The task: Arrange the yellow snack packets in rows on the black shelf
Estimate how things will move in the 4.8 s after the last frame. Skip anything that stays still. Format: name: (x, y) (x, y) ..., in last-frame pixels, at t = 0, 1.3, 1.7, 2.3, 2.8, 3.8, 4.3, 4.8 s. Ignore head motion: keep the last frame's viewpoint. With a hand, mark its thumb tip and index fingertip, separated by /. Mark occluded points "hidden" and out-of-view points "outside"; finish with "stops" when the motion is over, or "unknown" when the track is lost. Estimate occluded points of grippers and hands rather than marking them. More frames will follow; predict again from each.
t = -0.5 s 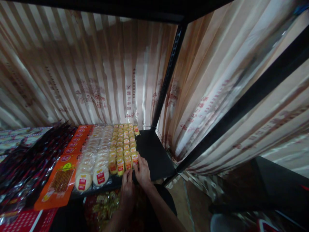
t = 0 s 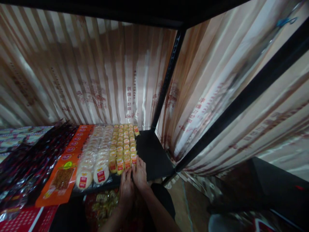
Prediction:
yellow snack packet with red label: hidden hidden hidden (129, 199) (146, 174) (146, 134) (142, 130) (140, 130)

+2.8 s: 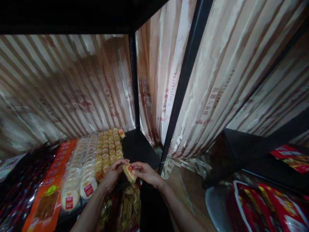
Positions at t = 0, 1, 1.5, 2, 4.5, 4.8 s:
yellow snack packet with red label: (129, 172) (131, 134) (127, 131) stops
left hand: (127, 167)/(126, 165) (133, 141)/(131, 138) (130, 140)/(127, 136) (129, 140)/(126, 135) (113, 205)/(113, 201) (109, 214)/(111, 208)
right hand: (131, 172)/(129, 168) (132, 131)/(132, 126) (128, 128)/(126, 123) (128, 129)/(127, 125) (118, 204)/(113, 203) (119, 210)/(114, 203)

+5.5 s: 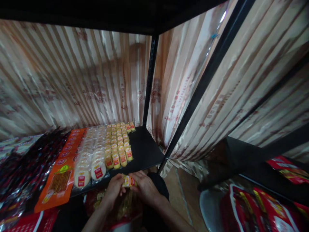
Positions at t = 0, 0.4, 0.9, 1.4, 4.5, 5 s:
yellow snack packet with red label: (129, 182) (141, 155) (144, 141) (142, 128) (136, 125) (136, 125)
left hand: (125, 179)/(126, 180) (138, 156)/(138, 152) (144, 143)/(144, 139) (142, 129)/(144, 129) (114, 192)/(119, 192) unknown
right hand: (132, 187)/(127, 176) (143, 159)/(142, 153) (147, 147)/(146, 141) (144, 132)/(143, 130) unknown

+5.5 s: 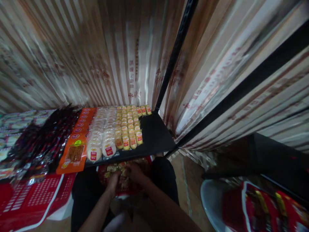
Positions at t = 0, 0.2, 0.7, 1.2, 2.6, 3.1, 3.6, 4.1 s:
yellow snack packet with red label: (124, 172) (126, 173) (141, 164) (157, 139) (156, 111) (154, 109) stops
left hand: (121, 172)/(123, 172) (122, 170)/(123, 173) (141, 159)/(138, 162) (156, 137)/(155, 139) (151, 118)/(152, 115) (151, 117)/(152, 115) (151, 116)/(152, 116) (154, 119)/(155, 117)
right hand: (128, 173)/(123, 170) (129, 172)/(126, 171) (141, 159)/(139, 156) (158, 146)/(157, 138) (157, 114)/(158, 111) (156, 112)/(155, 111) (155, 113)/(154, 110) (157, 117)/(156, 113)

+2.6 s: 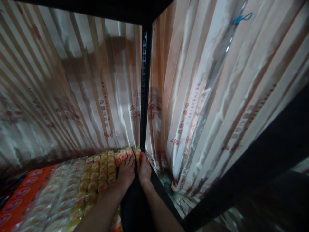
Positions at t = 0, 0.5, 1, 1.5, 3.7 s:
left hand: (132, 168)/(135, 161) (132, 168)/(134, 162) (132, 167)/(134, 163) (135, 174)/(138, 166) outside
right hand: (140, 159)/(140, 154) (138, 156)/(137, 154) (138, 157)/(136, 153) (141, 166)/(138, 158) outside

